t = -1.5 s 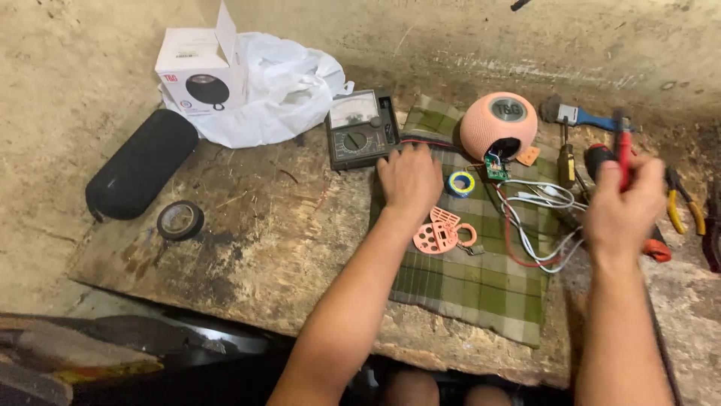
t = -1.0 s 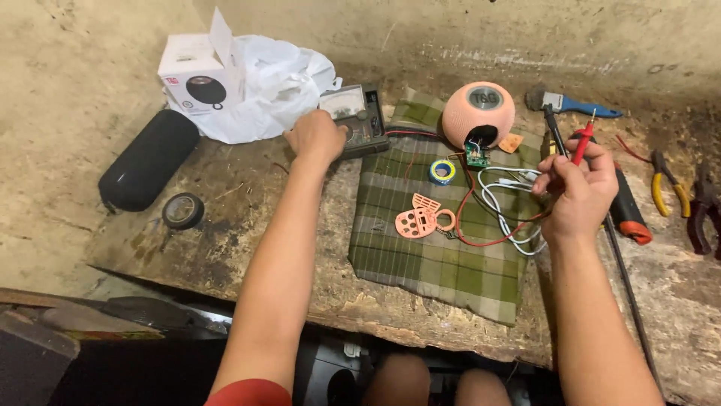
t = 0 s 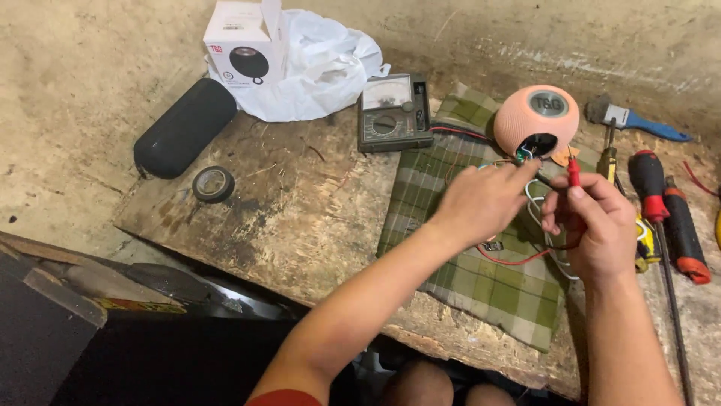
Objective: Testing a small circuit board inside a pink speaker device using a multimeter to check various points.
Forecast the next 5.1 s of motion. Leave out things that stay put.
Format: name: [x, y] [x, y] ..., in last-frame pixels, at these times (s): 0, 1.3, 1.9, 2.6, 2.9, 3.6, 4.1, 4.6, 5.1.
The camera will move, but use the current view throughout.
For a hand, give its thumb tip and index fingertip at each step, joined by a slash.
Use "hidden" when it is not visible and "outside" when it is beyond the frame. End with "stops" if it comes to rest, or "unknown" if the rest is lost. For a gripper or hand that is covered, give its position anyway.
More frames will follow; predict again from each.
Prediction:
red multimeter probe: [573, 176] [590, 181] [576, 180] [567, 179] [566, 179] [584, 181] [588, 184] [489, 137] [509, 159]
black multimeter probe: [543, 178] [507, 157] [506, 158] [507, 158] [508, 160] [512, 158] [527, 190] [613, 174] [574, 181]
small green circuit board: [525, 157] [536, 163] [533, 162] [531, 161] [533, 162] [535, 162] [542, 155] stops
left hand: [527, 200]/[536, 161] [529, 156]/[532, 153] [526, 160]/[527, 159] [525, 161]/[526, 159] [525, 163]/[526, 162] [529, 163]/[530, 157] [550, 184]/[551, 175] [515, 144]/[518, 145] [526, 162]/[526, 154]
right hand: [570, 190]/[558, 185] [564, 169]/[570, 158] [548, 168]/[550, 163] [541, 170]/[542, 163] [539, 171]/[541, 164] [558, 167]/[559, 160] [550, 178]/[557, 172] [606, 158]/[572, 163] [556, 170]/[555, 162]

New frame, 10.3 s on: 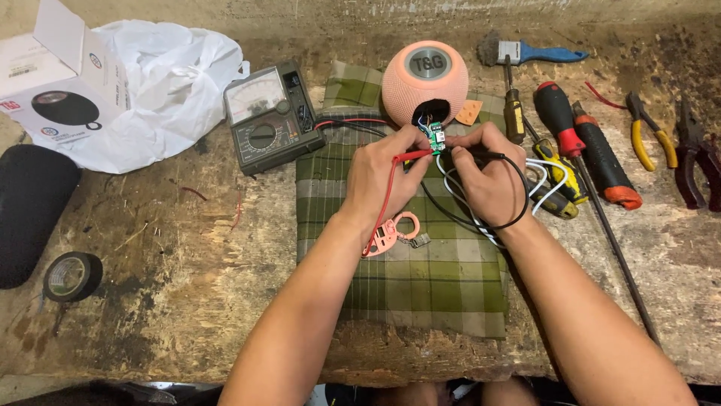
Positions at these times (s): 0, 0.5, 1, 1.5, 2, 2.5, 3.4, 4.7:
red multimeter probe: [412, 156] [413, 155] [412, 153] [411, 153] [371, 136] [378, 141] [384, 140] [387, 142]
black multimeter probe: [478, 153] [477, 155] [477, 155] [478, 156] [496, 148] [491, 154] [445, 163] [456, 155]
small green circuit board: [436, 139] [437, 137] [436, 137] [435, 139] [429, 142] [429, 142] [417, 138] [425, 139]
left hand: [430, 161]/[428, 154] [429, 159]/[427, 152] [431, 160]/[427, 150] [428, 160]/[426, 150] [398, 131]/[392, 121] [396, 134]/[401, 130] [404, 138]/[401, 129] [411, 138]/[406, 130]
right hand: [460, 146]/[455, 144] [459, 148]/[455, 144] [457, 149]/[453, 144] [457, 149]/[453, 145] [483, 129]/[468, 132] [472, 134]/[455, 131] [429, 160]/[425, 140] [436, 149]/[432, 136]

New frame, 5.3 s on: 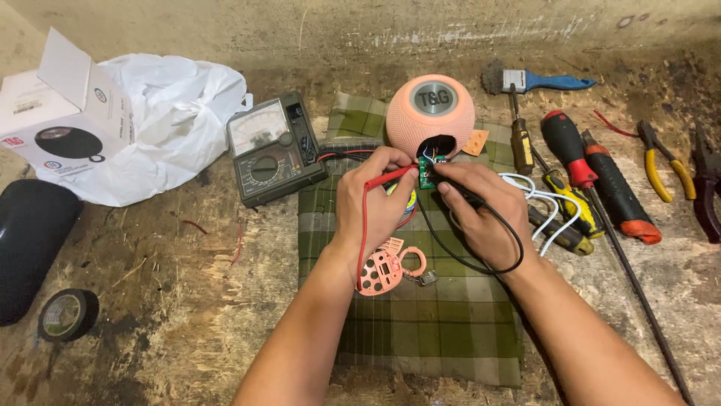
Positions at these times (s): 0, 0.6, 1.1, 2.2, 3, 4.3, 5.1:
black multimeter probe: [460, 188] [459, 183] [462, 172] stops
right hand: [442, 180]/[436, 165] [442, 175]/[436, 160] [449, 163]/[440, 155] [443, 169]/[436, 158] stops

